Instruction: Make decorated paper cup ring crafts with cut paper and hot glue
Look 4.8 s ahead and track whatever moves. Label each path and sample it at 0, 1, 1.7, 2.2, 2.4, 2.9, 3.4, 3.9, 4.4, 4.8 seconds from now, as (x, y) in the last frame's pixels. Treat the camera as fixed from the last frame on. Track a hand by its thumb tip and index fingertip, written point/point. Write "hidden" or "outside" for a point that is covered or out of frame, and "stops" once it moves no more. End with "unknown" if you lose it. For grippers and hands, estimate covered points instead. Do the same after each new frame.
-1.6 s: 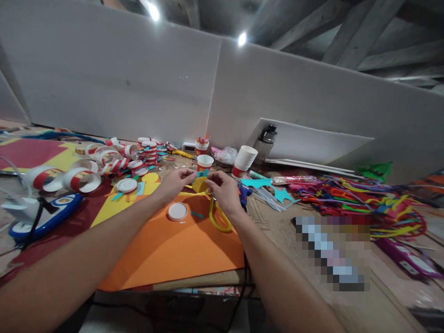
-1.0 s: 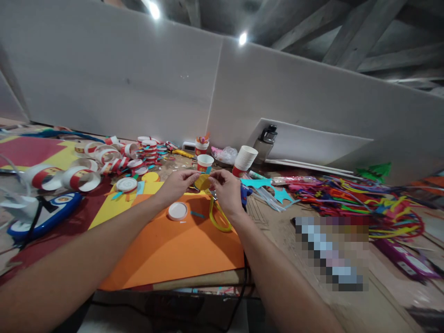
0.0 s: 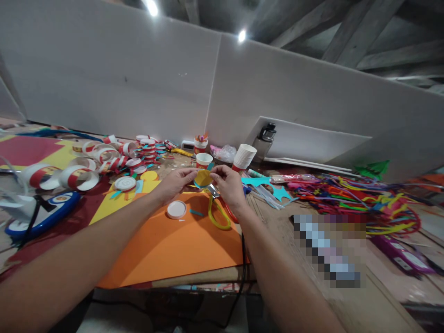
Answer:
yellow paper circle: (203, 178) (204, 177) (204, 180) (204, 177) (204, 179) (203, 180) (195, 177) (187, 173) (189, 174) (192, 174)
small teal paper strip: (197, 186) (197, 184) (206, 169) (202, 166) (203, 167) (203, 169) (193, 165) (183, 162) stops
small teal paper strip: (196, 213) (196, 213) (196, 213) (196, 213) (196, 213) (196, 213) (196, 213) (196, 213) (196, 186) (197, 181)
left hand: (200, 171)/(205, 173) (200, 173)/(203, 172) (203, 177)/(206, 174) (202, 177)/(203, 173) (204, 178)/(204, 174) (206, 181)/(201, 181) (200, 178)/(193, 180) (191, 172)/(183, 175) (194, 172)/(186, 173) (196, 173)/(191, 173)
right hand: (211, 174)/(210, 175) (211, 174)/(211, 175) (212, 174)/(210, 175) (205, 177)/(205, 171) (205, 177)/(205, 177) (202, 177)/(203, 180) (202, 178)/(205, 178) (196, 214)/(199, 213) (198, 190)/(199, 191) (199, 183)/(205, 183)

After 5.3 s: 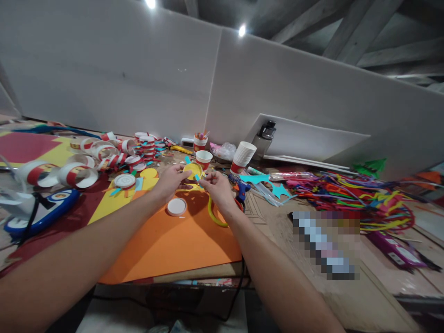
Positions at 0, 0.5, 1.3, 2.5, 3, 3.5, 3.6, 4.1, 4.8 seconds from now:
yellow paper circle: (194, 171) (194, 172) (202, 186) (186, 172) (186, 171) (185, 168) stops
small teal paper strip: (187, 160) (189, 160) (204, 173) (184, 160) (183, 159) (181, 156) stops
small teal paper strip: (197, 178) (196, 179) hidden hidden (199, 199) stops
blue hot glue gun: (241, 190) (241, 190) (241, 190) (241, 190) (238, 182) (249, 173) (251, 172) (212, 167) (206, 172)
left hand: (197, 172)/(193, 170) (199, 172)/(194, 172) (205, 185)/(205, 184) (186, 170)/(184, 171) (187, 171)/(185, 170) (185, 167)/(179, 167) stops
right hand: (197, 178)/(206, 179) (197, 181)/(202, 180) (206, 174)/(208, 174) (196, 194)/(197, 193) (234, 186)/(239, 184) unknown

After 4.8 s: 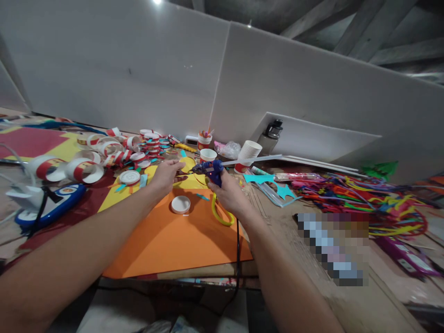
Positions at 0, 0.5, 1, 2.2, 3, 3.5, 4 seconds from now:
yellow paper circle: (187, 165) (188, 164) (188, 164) (190, 167) (190, 167) (191, 166) (196, 169)
small teal paper strip: (183, 154) (184, 153) (184, 153) (185, 157) (186, 155) (187, 154) (192, 157)
small teal paper strip: (203, 197) (203, 197) (203, 197) (203, 197) (203, 197) (197, 188) (199, 176)
blue hot glue gun: (212, 170) (213, 170) (213, 170) hidden (248, 189) stops
left hand: (187, 164)/(182, 165) (188, 165)/(183, 166) (188, 164)/(183, 166) (188, 167)/(184, 166) (190, 166)/(183, 167) (191, 165)/(185, 166) (199, 168)/(193, 169)

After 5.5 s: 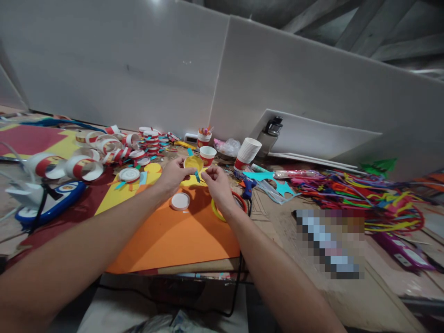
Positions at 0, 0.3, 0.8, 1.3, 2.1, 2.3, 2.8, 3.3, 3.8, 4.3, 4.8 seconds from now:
yellow paper circle: (194, 166) (194, 166) (196, 166) (199, 170) (193, 169) (191, 165) (189, 163) (191, 162) (200, 171) (203, 173) (205, 179)
small teal paper strip: (190, 153) (190, 153) (193, 154) (199, 158) (193, 158) (190, 154) (186, 152) (189, 150) (202, 158) (204, 160) (209, 165)
small teal paper strip: (198, 176) (197, 176) (197, 175) (199, 183) (194, 181) (193, 178) (192, 175) (193, 175) (198, 184) (200, 184) (201, 188)
left hand: (199, 170)/(194, 164) (199, 170)/(194, 164) (201, 173)/(195, 166) (205, 177)/(201, 166) (200, 174)/(197, 170) (197, 170)/(192, 166) (196, 168)/(190, 162) (199, 166)/(194, 160) (205, 176)/(204, 168) (204, 167)/(203, 172) (207, 171)/(208, 175)
right hand: (201, 172)/(206, 172) (204, 172)/(206, 173) (198, 177)/(203, 174) (205, 171)/(205, 173) (222, 168)/(222, 171) (213, 174)/(212, 176) (192, 190)/(190, 192) (202, 180)/(202, 181) (204, 173)/(203, 173) (205, 175)/(204, 175) (209, 173)/(210, 171)

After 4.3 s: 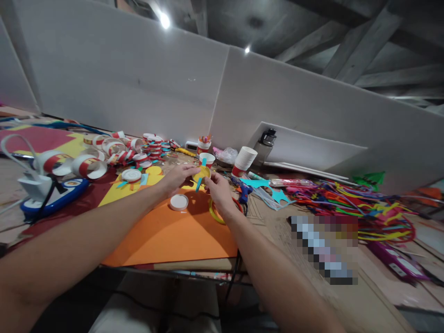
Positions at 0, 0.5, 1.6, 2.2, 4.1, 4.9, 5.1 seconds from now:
yellow paper circle: (202, 174) (204, 178) (202, 180) (201, 178) (200, 200) stops
small teal paper strip: (204, 163) (208, 167) (210, 168) (211, 172) (201, 192) stops
small teal paper strip: (199, 184) (199, 187) (196, 188) (190, 183) (199, 208) stops
blue hot glue gun: (244, 191) (244, 191) (244, 191) (244, 191) (225, 164) (212, 170) (210, 170)
teal round disc: hidden hidden hidden (195, 172) (188, 163) (188, 163) (192, 166)
left hand: (203, 169)/(202, 175) (206, 173)/(206, 177) (204, 167)/(206, 174) (197, 164)/(203, 168) (182, 154)/(189, 159) (185, 154)/(191, 160) (187, 157)/(195, 163)
right hand: (204, 177)/(203, 177) (207, 175)/(208, 174) (207, 176)/(209, 171) (205, 175)/(208, 173) (218, 177)/(219, 168) (207, 180)/(206, 167) (206, 179)/(206, 166)

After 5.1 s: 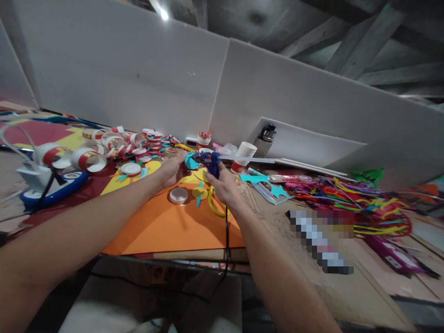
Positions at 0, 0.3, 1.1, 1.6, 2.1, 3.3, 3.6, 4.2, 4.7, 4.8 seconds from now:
left hand: (187, 151)/(195, 157) (185, 148)/(192, 154) (184, 149)/(193, 154) (183, 149)/(193, 154) (183, 148)/(188, 151) (188, 150)/(195, 155) (185, 147)/(191, 152) (184, 143)/(191, 149) (189, 149)/(196, 155) (187, 148)/(194, 153)

